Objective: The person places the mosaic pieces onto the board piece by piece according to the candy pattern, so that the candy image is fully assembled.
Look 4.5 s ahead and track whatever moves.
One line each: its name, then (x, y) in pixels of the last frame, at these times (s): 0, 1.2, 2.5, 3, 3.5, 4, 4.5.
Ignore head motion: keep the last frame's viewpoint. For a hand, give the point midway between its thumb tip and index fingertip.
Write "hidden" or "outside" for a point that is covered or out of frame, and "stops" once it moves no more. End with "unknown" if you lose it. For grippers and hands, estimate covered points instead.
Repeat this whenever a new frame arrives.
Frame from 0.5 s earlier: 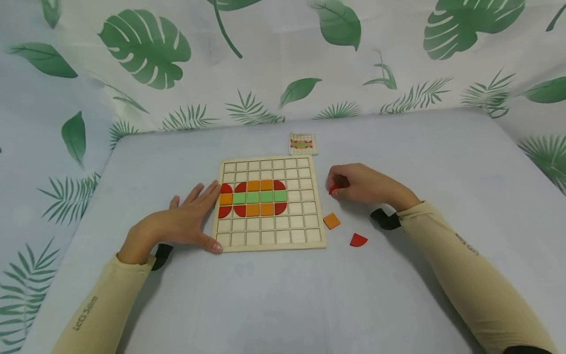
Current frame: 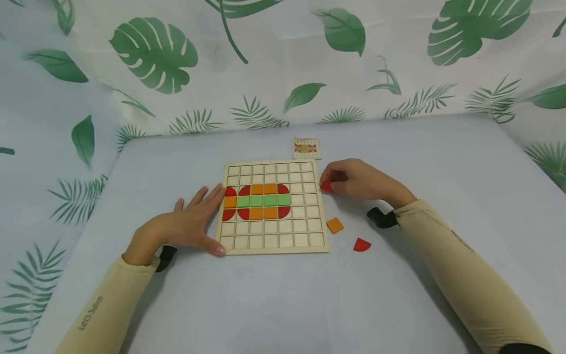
red quarter-circle tile: (327, 186) (296, 186) stops
orange square tile: (335, 225) (335, 225) (335, 225) (335, 225) (333, 221) (332, 218) (330, 200)
right hand: (335, 186) (305, 184) (321, 195) (334, 210) (343, 223) (341, 219) (336, 206)

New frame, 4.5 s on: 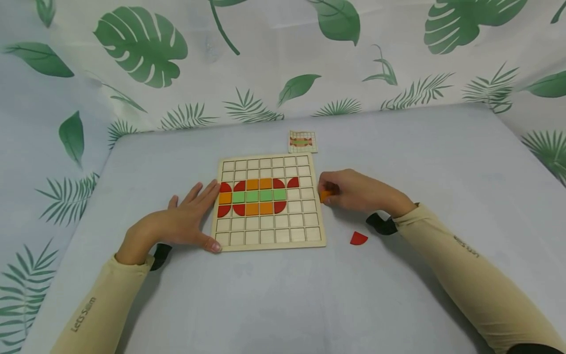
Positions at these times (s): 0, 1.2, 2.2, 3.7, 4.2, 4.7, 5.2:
orange square tile: (325, 195) (298, 183) (294, 194) stops
right hand: (333, 200) (313, 186) (310, 192) (312, 201) (314, 203) (313, 206) (335, 209)

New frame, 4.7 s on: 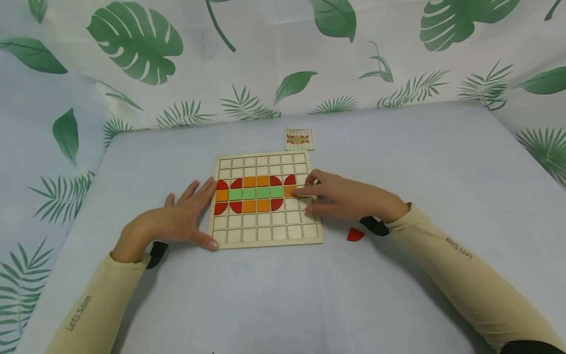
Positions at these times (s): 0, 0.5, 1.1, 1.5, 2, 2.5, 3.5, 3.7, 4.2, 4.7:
red quarter-circle tile: (355, 235) (355, 235) (345, 228) (336, 217) (331, 213) (333, 208) (298, 200) (294, 200) (293, 203) hidden
right hand: (310, 204) (332, 206) (348, 218) (349, 216) (342, 215) (345, 211) (312, 200) (307, 202) (306, 203) unknown

